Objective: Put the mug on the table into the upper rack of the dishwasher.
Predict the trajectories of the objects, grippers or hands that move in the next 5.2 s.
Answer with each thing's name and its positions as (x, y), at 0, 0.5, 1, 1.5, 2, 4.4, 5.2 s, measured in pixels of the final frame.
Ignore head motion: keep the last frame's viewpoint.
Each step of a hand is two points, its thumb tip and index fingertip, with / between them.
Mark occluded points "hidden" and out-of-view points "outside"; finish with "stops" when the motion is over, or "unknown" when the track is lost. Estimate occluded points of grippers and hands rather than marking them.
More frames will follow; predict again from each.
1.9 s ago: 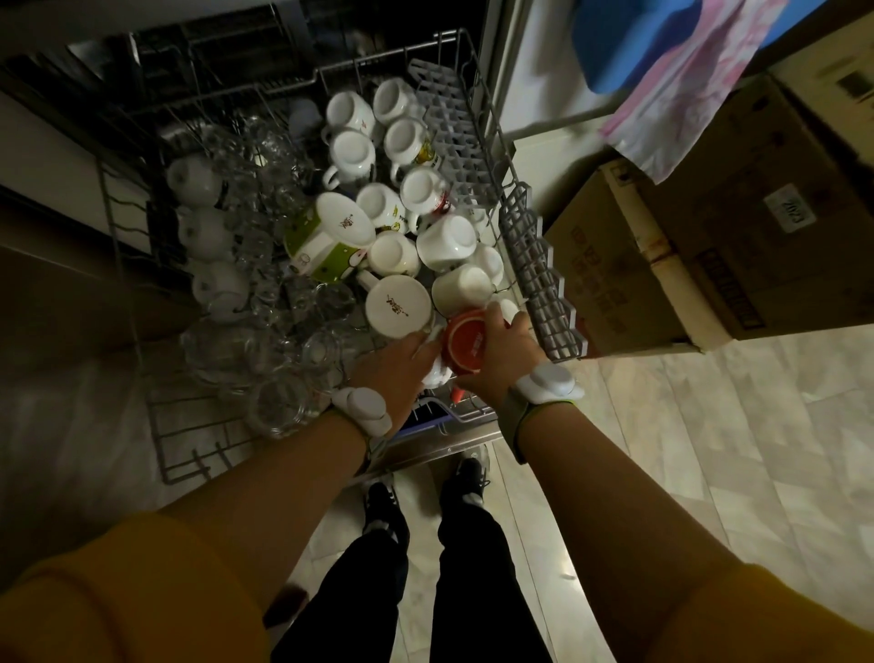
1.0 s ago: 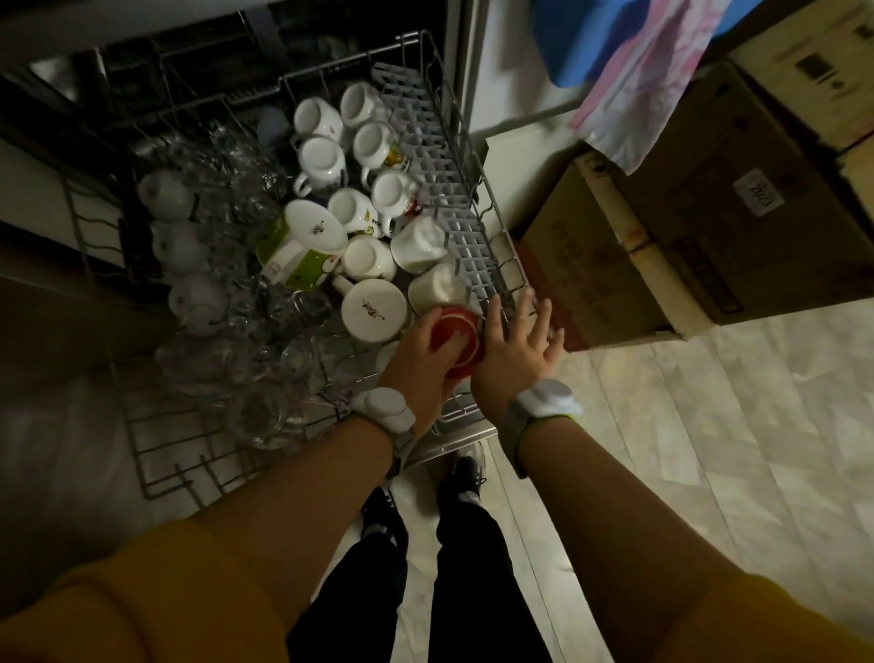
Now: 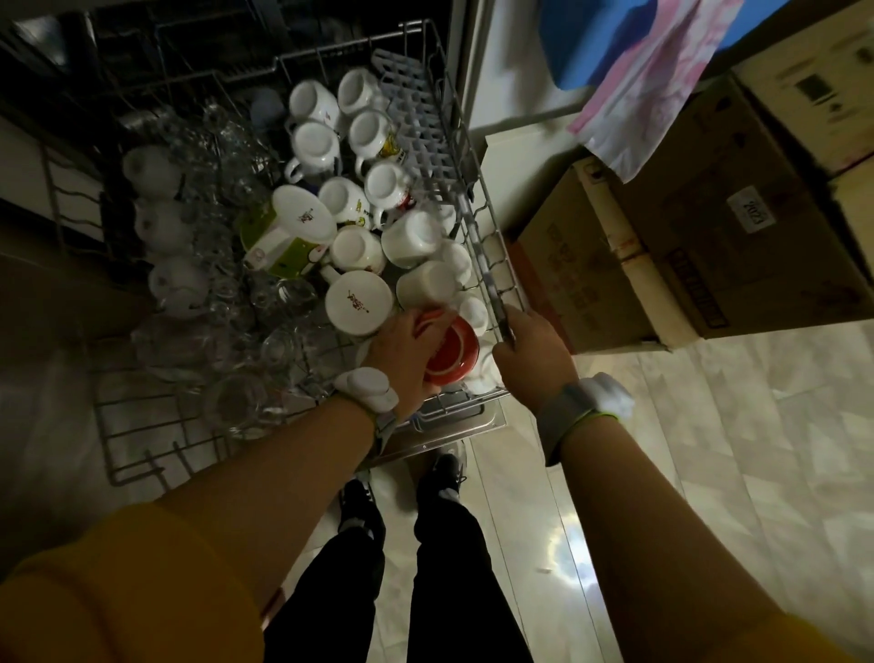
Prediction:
red mug: (448, 347) (455, 338) (461, 337) (455, 347) (462, 352) (269, 20) (269, 20)
gray folding cup shelf: (479, 262) (487, 270) (489, 273) (487, 272) (483, 274) outside outside
upper dishwasher rack: (298, 257) (298, 257) (298, 257) (298, 257) (298, 257) (281, 225) (253, 107)
left hand: (440, 386)/(449, 308) (478, 366)/(439, 301) (480, 342)/(444, 317) (466, 383)/(448, 299) (444, 367)/(480, 348) unknown
right hand: (498, 341)/(488, 311) (498, 343)/(499, 319) (490, 342)/(496, 323) (490, 342)/(494, 319) (489, 346)/(490, 319) (346, 370)/(347, 356) unknown

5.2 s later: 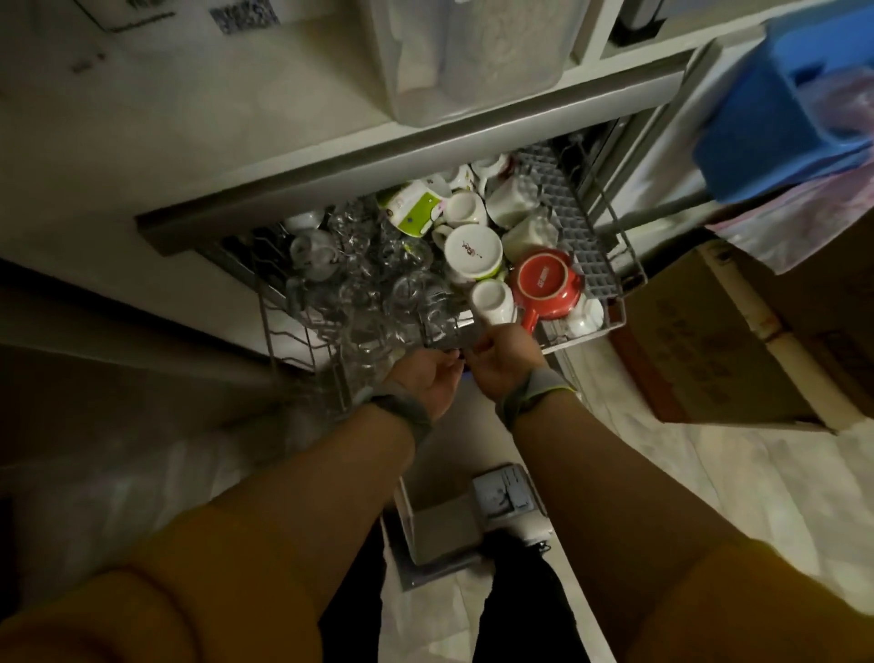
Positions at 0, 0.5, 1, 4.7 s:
upper dishwasher rack: (437, 246) (421, 219) (417, 213) (401, 213)
left hand: (455, 363)/(460, 345) (426, 281)/(431, 276) (421, 257)/(421, 244) (499, 497)/(503, 487)

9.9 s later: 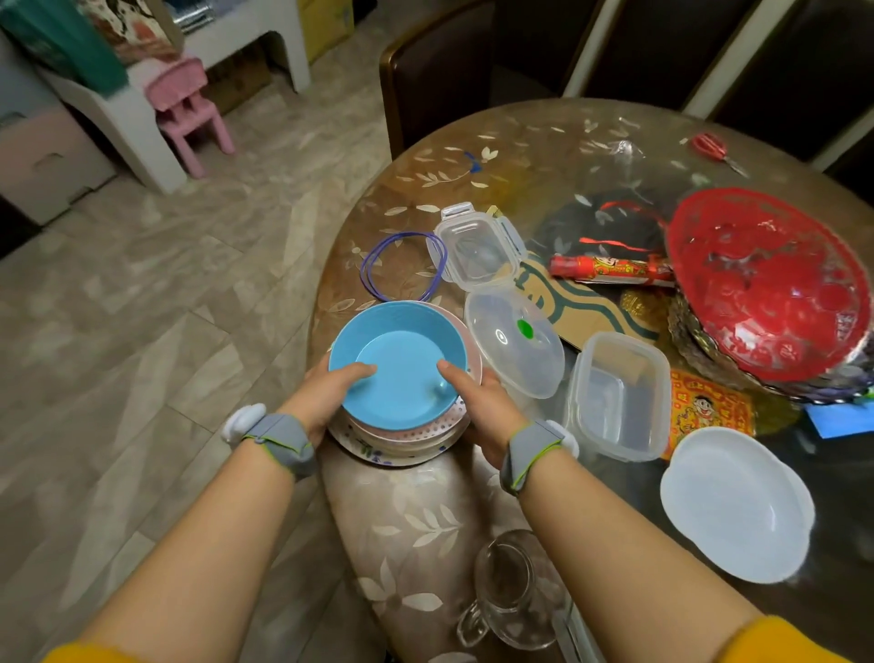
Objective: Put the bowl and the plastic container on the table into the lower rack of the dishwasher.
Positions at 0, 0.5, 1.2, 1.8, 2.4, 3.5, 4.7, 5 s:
stack of bowls on a floral plate: (406, 396) (408, 414) (412, 455) (406, 446) (410, 449) outside hidden hidden
blue bowl: (399, 365) (402, 382) (402, 420) (399, 412) (419, 408) outside hidden hidden
clear plastic container: (620, 396) (620, 396) (620, 396) (568, 341) (425, 392) hidden hidden hidden
clear plastic container: (617, 401) (617, 401) (617, 401) (563, 346) (424, 397) hidden hidden hidden
left hand: (378, 369)/(372, 350) (364, 377)/(355, 374) (366, 416)/(369, 411) (347, 466)/(352, 455) (339, 439)/(355, 430) outside unknown
right hand: (432, 359)/(447, 358) (444, 371)/(459, 366) (553, 415)/(522, 441) (564, 421)/(561, 408) (483, 421)/(479, 391) unknown

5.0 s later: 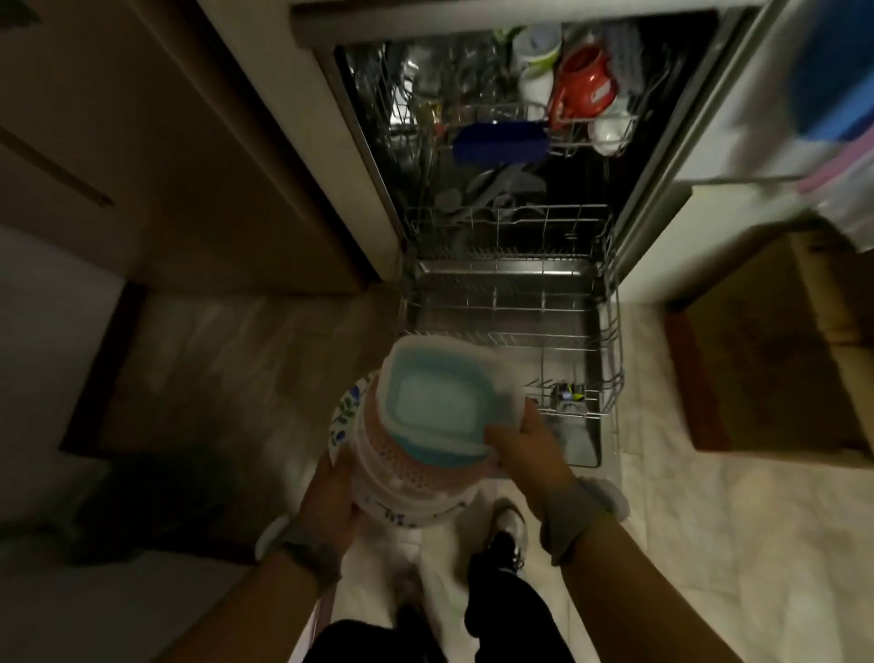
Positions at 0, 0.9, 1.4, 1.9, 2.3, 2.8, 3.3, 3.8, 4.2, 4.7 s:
stack of bowls on a floral plate: (417, 458) (479, 269) (469, 251) (464, 255) (443, 286) stops
blue bowl: (440, 410) (495, 227) (484, 215) (472, 218) (467, 237) stops
clear plastic container: (449, 396) (471, 246) (462, 229) (449, 248) (426, 283) (424, 315) (426, 323) (434, 329) (444, 327) (429, 324)
clear plastic container: (448, 402) (479, 239) (470, 224) (457, 238) (430, 277) (429, 305) (432, 306) (422, 300) (416, 304) (410, 294)
left hand: (356, 447)/(360, 440) (445, 253)/(454, 251) (447, 249)/(452, 245) (436, 257)/(437, 253) (398, 260)/(426, 260) (417, 295)/(431, 283) (432, 308)/(436, 282) (417, 308)/(424, 279) (413, 311)/(419, 279) (407, 302)/(409, 272)
right hand: (482, 429)/(492, 393) (501, 249)/(502, 242) (499, 233)/(498, 231) (490, 254)/(486, 250) (468, 276)/(464, 269) (456, 277)/(457, 294) (448, 308)/(450, 297) (461, 332)/(456, 309) (471, 316)/(472, 320) (460, 328)/(455, 297)

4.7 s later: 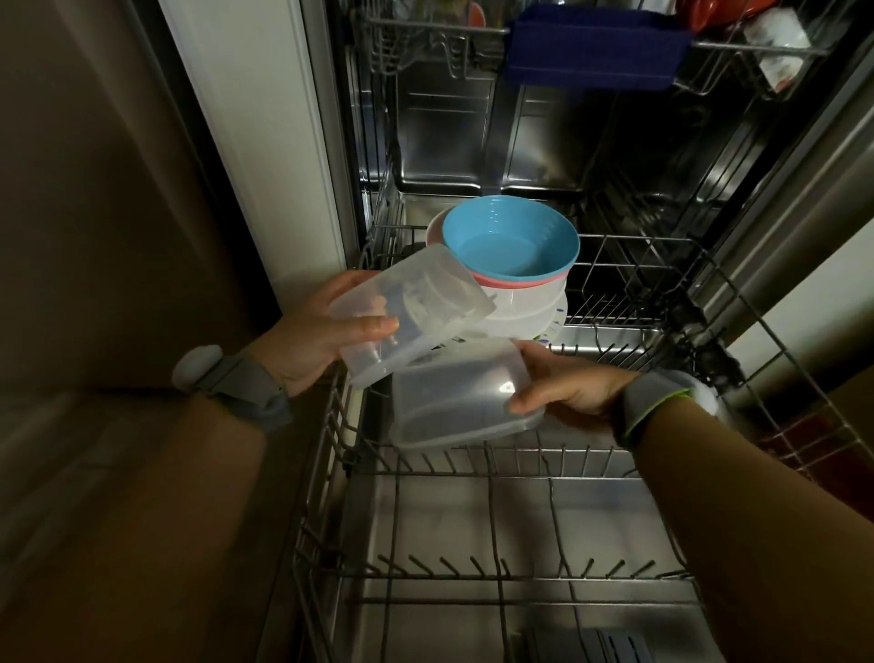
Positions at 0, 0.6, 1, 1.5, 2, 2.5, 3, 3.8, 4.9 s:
clear plastic container: (464, 395) (423, 366) (431, 419) (438, 399) (427, 403) (426, 409) (426, 409) (445, 405) (446, 418)
clear plastic container: (411, 313) (390, 276) (391, 274) (390, 274) (393, 279) (419, 300) (526, 362) (551, 401) (554, 419)
left hand: (399, 334)/(396, 282) (377, 288)/(367, 256) (383, 290)/(369, 258) (372, 290)/(366, 252) (381, 296)/(367, 252) (398, 338)/(397, 248) (524, 400)/(520, 292) (434, 437)/(433, 345) (474, 370)/(472, 340)
right hand: (515, 421)/(482, 361) (477, 407)/(453, 328) (469, 438)/(460, 405) (470, 431)/(474, 384) (453, 430)/(474, 400) (502, 398)/(516, 399) (569, 397)/(532, 304) (586, 435)/(568, 346) (556, 286)/(545, 280)

